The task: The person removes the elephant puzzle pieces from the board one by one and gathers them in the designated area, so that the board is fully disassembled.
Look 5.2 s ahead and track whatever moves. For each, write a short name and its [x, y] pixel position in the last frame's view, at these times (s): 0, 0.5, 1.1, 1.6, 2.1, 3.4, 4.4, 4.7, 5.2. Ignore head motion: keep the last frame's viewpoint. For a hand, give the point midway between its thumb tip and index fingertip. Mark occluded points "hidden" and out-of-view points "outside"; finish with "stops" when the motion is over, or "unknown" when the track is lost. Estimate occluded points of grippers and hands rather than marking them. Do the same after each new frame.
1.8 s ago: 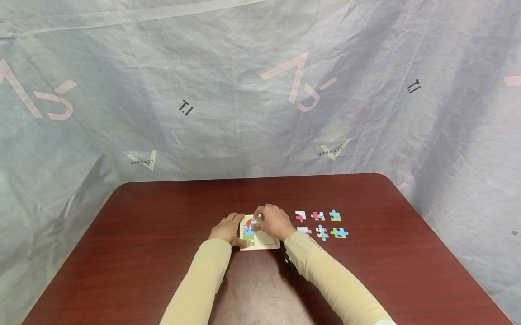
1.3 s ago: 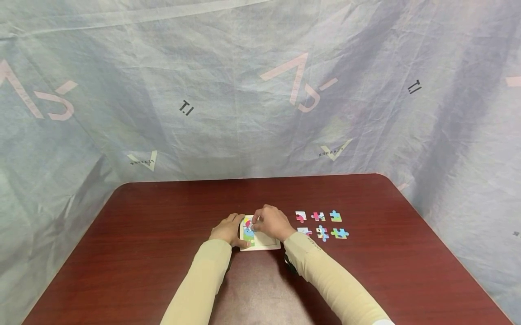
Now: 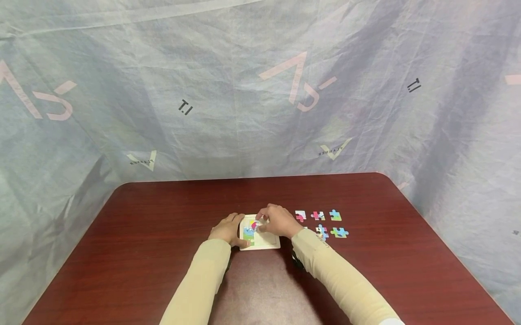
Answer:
pink and yellow puzzle piece: [256, 226] [257, 227] [260, 225] [268, 224] [278, 225] [303, 242] [305, 247] stops
right hand: [260, 226] [260, 228] [264, 226] [272, 225] [282, 226] [309, 243] [307, 242] [301, 238] [288, 236]

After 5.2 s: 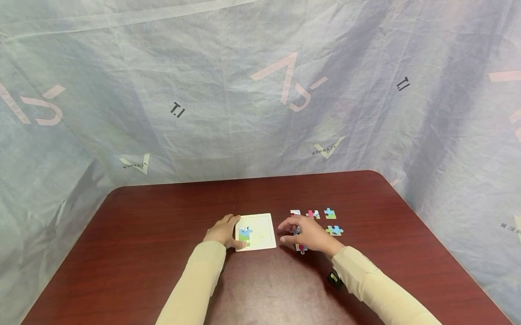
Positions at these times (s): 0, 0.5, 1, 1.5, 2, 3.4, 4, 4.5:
right hand: [283, 235] [271, 230] [257, 229] [250, 231] [250, 233] [249, 232] [254, 226] [258, 229]

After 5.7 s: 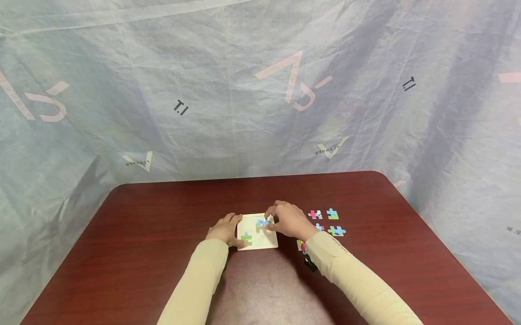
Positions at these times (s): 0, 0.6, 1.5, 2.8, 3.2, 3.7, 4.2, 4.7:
blue puzzle piece: [262, 224] [276, 222] [302, 228] [320, 244] [324, 247] stops
right hand: [268, 224] [280, 224] [307, 229] [325, 246] [329, 249] [329, 250] [319, 237] [300, 237]

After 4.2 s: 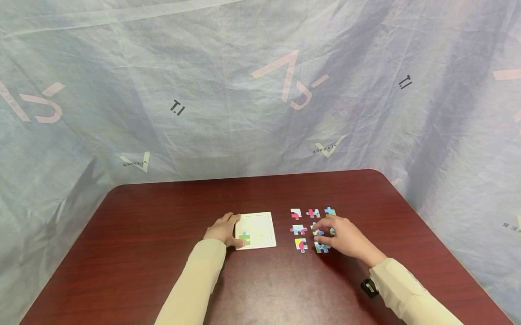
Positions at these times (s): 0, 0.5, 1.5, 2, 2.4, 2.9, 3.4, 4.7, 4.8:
green puzzle piece: [245, 237] [245, 237] [245, 237] [245, 238] [245, 237] [248, 236] [253, 234] [260, 228] [264, 226]
right hand: [317, 236] [298, 236] [256, 237] [251, 240] [251, 241] [255, 238] [258, 236] [266, 230] [269, 229]

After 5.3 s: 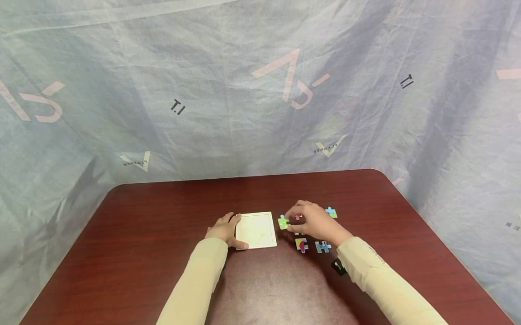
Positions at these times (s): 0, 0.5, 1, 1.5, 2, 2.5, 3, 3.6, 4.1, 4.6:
green puzzle piece: [283, 222] [305, 227] [319, 232] [335, 237] [339, 244] [341, 246] [341, 248] [341, 248] hidden hidden
right hand: [289, 225] [312, 229] [326, 234] [341, 239] [345, 246] [345, 246] [329, 231] [314, 221] [303, 205] [290, 202]

